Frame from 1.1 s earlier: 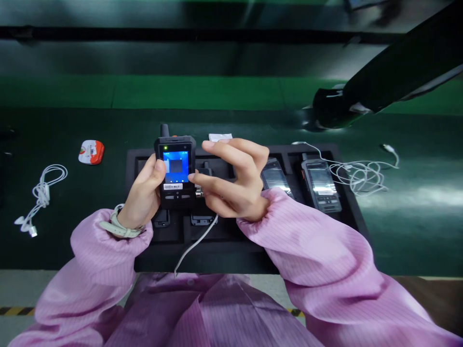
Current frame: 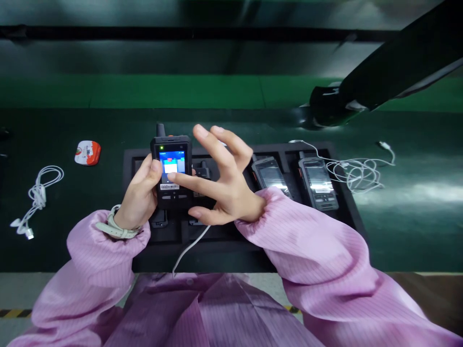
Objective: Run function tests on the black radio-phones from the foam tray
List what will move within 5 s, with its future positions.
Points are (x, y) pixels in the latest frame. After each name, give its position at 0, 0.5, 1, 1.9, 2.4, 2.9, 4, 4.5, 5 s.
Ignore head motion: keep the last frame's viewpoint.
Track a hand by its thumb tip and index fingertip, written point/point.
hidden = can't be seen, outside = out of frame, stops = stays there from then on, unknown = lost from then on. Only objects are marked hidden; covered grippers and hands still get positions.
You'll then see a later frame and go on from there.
right hand: (176, 213)/(170, 174) (180, 206)/(171, 176) (182, 199)/(173, 168) (173, 211)/(165, 158) (180, 206)/(171, 163) (179, 203)/(169, 168) (181, 208)/(174, 176) (179, 205)/(172, 173) (182, 202)/(172, 167)

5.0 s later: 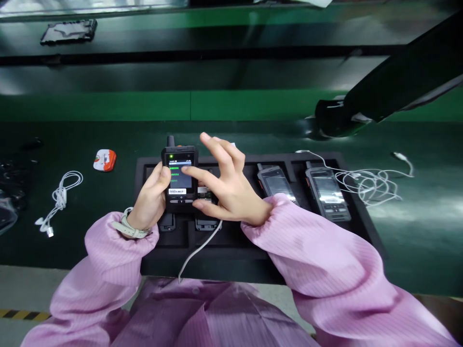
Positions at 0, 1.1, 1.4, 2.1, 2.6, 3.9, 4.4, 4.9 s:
black radio-phone: (180, 178) (180, 178) (179, 177) (179, 177) (179, 177) (176, 174) stops
left hand: (170, 162)/(182, 156) (171, 162)/(183, 155) (170, 161)/(181, 158) (170, 161)/(181, 159) (169, 161)/(181, 159) (168, 158)/(177, 160) (166, 158)/(175, 161) (162, 158)/(174, 162)
right hand: (190, 205)/(182, 173) (192, 205)/(182, 177) (190, 214)/(185, 189) (184, 221)/(182, 161) (184, 212)/(176, 171) (196, 184)/(211, 193) (196, 184)/(202, 187) (195, 188)/(190, 185)

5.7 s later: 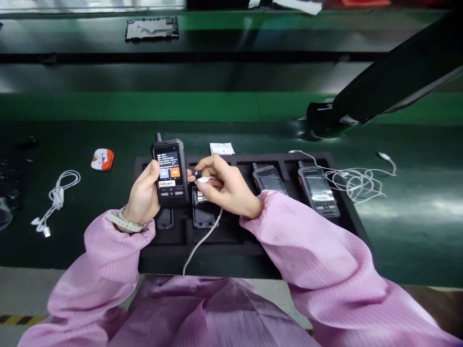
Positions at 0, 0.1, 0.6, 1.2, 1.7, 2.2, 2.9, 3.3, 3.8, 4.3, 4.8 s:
left hand: (159, 155)/(175, 158) (158, 155)/(175, 159) (158, 157)/(174, 160) (160, 157)/(174, 162) (156, 158)/(173, 160) (155, 158)/(175, 161) (149, 154)/(173, 158) (150, 155)/(174, 161) (151, 152)/(177, 160) (158, 155)/(174, 161) (164, 157)/(175, 163)
right hand: (196, 183)/(196, 175) (201, 177)/(202, 175) (198, 181)/(202, 185) (194, 185)/(200, 190) (194, 182)/(200, 187) (192, 182)/(195, 186) (193, 184)/(194, 174) (188, 189)/(191, 190) (203, 175)/(210, 188) (193, 184)/(207, 192) (190, 186)/(205, 192)

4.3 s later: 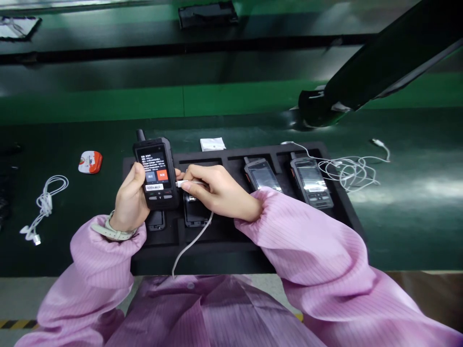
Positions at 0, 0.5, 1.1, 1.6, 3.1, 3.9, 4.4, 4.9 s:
black radio-phone: (156, 173) (160, 176) (164, 177) (165, 178) (164, 178) (156, 173) (157, 174) (161, 177)
white USB cable: (199, 235) (198, 236) (192, 243) (192, 243) (192, 243) (192, 235) (194, 237) (198, 239)
left hand: (142, 156)/(160, 162) (149, 158)/(162, 163) (151, 161)/(164, 159) (155, 162)/(166, 160) (153, 161)/(166, 161) (145, 158)/(157, 161) (144, 159)/(156, 160) (148, 162)/(161, 162)
right hand: (180, 185)/(194, 192) (177, 186)/(193, 192) (170, 211)/(162, 171) (173, 212)/(158, 164) (172, 211)/(165, 167) (180, 182)/(189, 183) (183, 187)/(175, 181) (179, 189)/(179, 184)

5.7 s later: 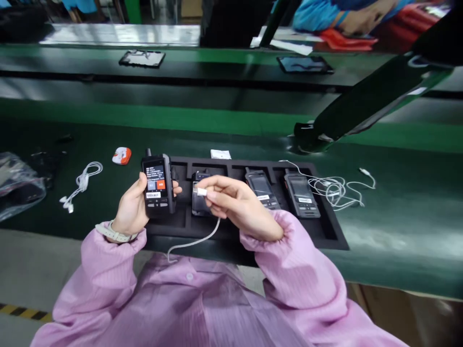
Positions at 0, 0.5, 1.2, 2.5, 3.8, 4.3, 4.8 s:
black radio-phone: (157, 185) outside outside (89, 314) (103, 297) (114, 275) (176, 195)
white USB cable: (205, 238) outside outside (144, 336) hidden (168, 310) (204, 259)
left hand: (145, 172)/(167, 175) (39, 346)/(76, 321) outside/(57, 325) (66, 310)/(87, 292) (77, 304)/(97, 280) (93, 269)/(114, 253) (159, 174)/(173, 178)
right hand: (203, 194)/(196, 190) outside outside (119, 300)/(123, 302) (99, 305)/(109, 265) (153, 272)/(143, 269) (199, 215)/(194, 205)

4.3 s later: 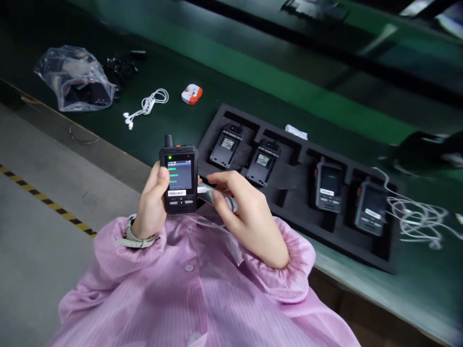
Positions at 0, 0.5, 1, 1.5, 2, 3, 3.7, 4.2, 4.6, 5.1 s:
black radio-phone: (179, 178) (288, 119) (304, 106) (286, 109) (291, 115) (288, 115) (278, 110) (290, 111) (287, 110) (294, 100)
white USB cable: (217, 226) (282, 196) (292, 178) (274, 184) (290, 172) stops
tangled white earphones: (416, 218) (416, 218) (416, 218) (416, 218) (416, 218) (416, 218) (417, 203) (415, 201) (396, 139) (432, 183)
left hand: (169, 161)/(179, 162) (288, 83)/(295, 98) (314, 74)/(313, 92) (296, 82)/(292, 103) (298, 91)/(298, 102) (296, 91)/(300, 101) (276, 88)/(296, 108) (303, 84)/(302, 103) (287, 82)/(304, 109) (296, 70)/(303, 101)
right hand: (215, 191)/(205, 185) (299, 153)/(287, 146) (305, 132)/(293, 123) (286, 140)/(309, 124) (281, 142)/(288, 117) (285, 143)/(329, 96) outside outside (445, 108)/(434, 95) (328, 124)/(325, 132)

